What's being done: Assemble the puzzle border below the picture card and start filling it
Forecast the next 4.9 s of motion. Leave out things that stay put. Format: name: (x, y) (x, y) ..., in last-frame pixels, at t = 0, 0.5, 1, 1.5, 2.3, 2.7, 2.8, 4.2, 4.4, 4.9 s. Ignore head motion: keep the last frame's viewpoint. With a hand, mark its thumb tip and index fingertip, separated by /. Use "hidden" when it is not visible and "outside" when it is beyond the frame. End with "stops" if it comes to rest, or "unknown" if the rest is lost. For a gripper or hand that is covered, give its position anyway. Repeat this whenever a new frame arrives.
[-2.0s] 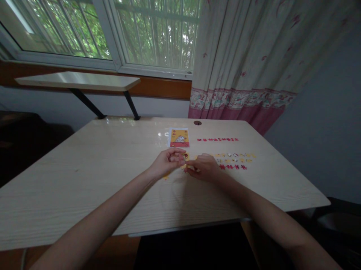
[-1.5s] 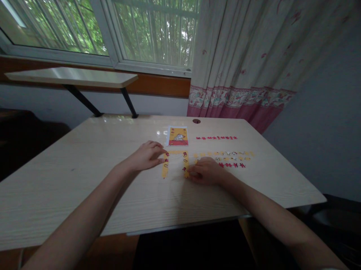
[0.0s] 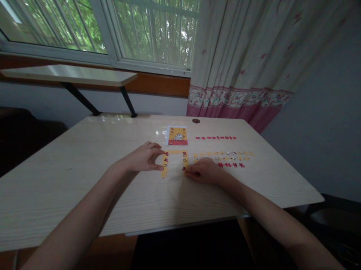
red puzzle edge piece: (216, 138) (216, 138) (216, 138) (216, 138) (216, 138) (216, 138) (216, 138) (219, 139) (221, 138) (188, 145)
left hand: (163, 169)/(165, 154) (164, 169)/(166, 153) (165, 167)/(166, 152) (164, 166)/(166, 152) (165, 164)/(166, 151) (162, 155)/(164, 149) (161, 154)/(164, 149) (164, 154)/(165, 153) (163, 155)/(165, 153) (172, 158)/(176, 159)
right hand: (187, 175)/(187, 174) (184, 170)/(185, 154) (185, 167)/(185, 154) (185, 167)/(185, 154) (196, 153)/(195, 145) (230, 137)/(228, 136) (229, 138)/(227, 137) (221, 143)/(218, 141) (221, 144)/(219, 142) (190, 145)/(188, 145)

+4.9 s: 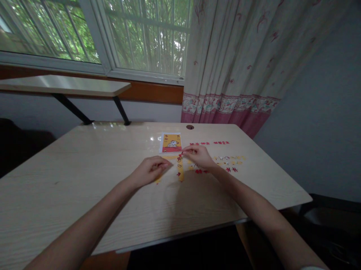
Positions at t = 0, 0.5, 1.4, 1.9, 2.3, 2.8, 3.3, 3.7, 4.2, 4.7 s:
red puzzle edge piece: (182, 152) (172, 162) (170, 162) (173, 161) (161, 181) (157, 186) stops
left hand: (166, 166)/(170, 166) (170, 163)/(169, 165) (170, 165)/(169, 161) (164, 164)/(165, 150) (156, 178)/(157, 156) (157, 179)/(157, 155) (156, 181)/(158, 156) (157, 184)/(157, 156) stops
right hand: (185, 152)/(183, 151) (174, 161)/(173, 160) (173, 163)/(175, 160) (175, 163)/(177, 160) (164, 184)/(166, 181) (160, 190)/(162, 185) (160, 189)/(161, 186) (160, 190)/(162, 188) (164, 189)/(161, 186) (225, 144)/(224, 142)

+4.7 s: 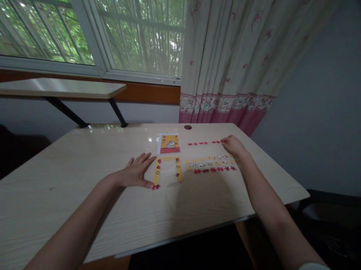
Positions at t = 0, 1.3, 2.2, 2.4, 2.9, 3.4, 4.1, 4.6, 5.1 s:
red puzzle edge piece: (222, 142) (221, 145) (170, 165) (170, 165) (174, 161) (181, 181) (181, 173) (177, 174) (175, 171)
left hand: (154, 186)/(155, 157) (156, 168)/(155, 156) (169, 167)/(170, 165) (169, 168)/(169, 165) (160, 173)/(161, 159) (159, 177)/(159, 160) (165, 172)/(166, 162) (175, 176)/(177, 173) (173, 173)/(174, 169)
right hand: (223, 143)/(221, 141) (221, 145)/(223, 146) (173, 165)/(174, 160) (173, 167)/(174, 161) (178, 163)/(179, 159) (184, 181)/(186, 180) (184, 171)/(185, 174) (179, 171)/(180, 176) (180, 172)/(179, 168)

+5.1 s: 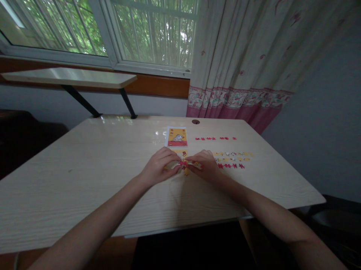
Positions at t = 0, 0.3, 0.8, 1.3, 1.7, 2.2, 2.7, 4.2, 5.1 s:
red puzzle edge piece: (184, 163) (186, 163) (186, 176) (186, 177) (186, 177) stops
left hand: (179, 165)/(181, 162) (176, 162)/(177, 154) (164, 158)/(165, 152) (163, 165)/(165, 151) stops
right hand: (186, 165)/(186, 161) (189, 166)/(189, 162) (190, 180)/(190, 176) (189, 179)/(186, 177) (189, 179)/(188, 177) (191, 176)/(192, 176) (191, 178)/(188, 177) (185, 171)/(184, 154) (184, 168)/(184, 152)

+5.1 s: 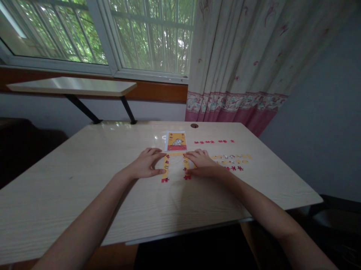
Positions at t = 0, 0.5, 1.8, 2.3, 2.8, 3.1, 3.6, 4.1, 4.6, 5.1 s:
left hand: (165, 172)/(166, 155) (165, 170)/(165, 154) (164, 163)/(164, 153) (163, 161)/(164, 154) (163, 162)/(164, 154) (163, 162)/(164, 154) (163, 162)/(164, 154) (164, 162)/(165, 155) (165, 167)/(165, 154) (165, 168)/(166, 154)
right hand: (185, 172)/(184, 156) (187, 166)/(186, 152) (236, 141)/(232, 139) (238, 144)/(232, 141) (234, 143)/(228, 140) (230, 143)/(224, 141) (221, 144)/(217, 140) (211, 147)/(209, 142) (213, 147)/(211, 142) (231, 143)/(229, 140)

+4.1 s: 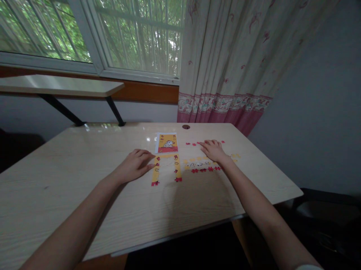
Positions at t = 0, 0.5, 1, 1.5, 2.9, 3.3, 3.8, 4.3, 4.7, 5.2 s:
red puzzle corner piece: (188, 143) (188, 143) (188, 143) (188, 143) (188, 145) (188, 146) (153, 195) stops
left hand: (154, 165)/(155, 157) (155, 171)/(156, 157) (155, 171)/(156, 157) (156, 173)/(157, 159) (156, 172)/(157, 158) (156, 171)/(157, 157) stops
right hand: (202, 148)/(201, 143) (204, 148)/(202, 143) (222, 144)/(220, 140) (225, 145)/(222, 142) (189, 147)/(188, 147) (190, 147)/(188, 146) (156, 197)/(155, 196) (156, 195)/(155, 197) (187, 155)/(185, 156) (222, 143)/(219, 141)

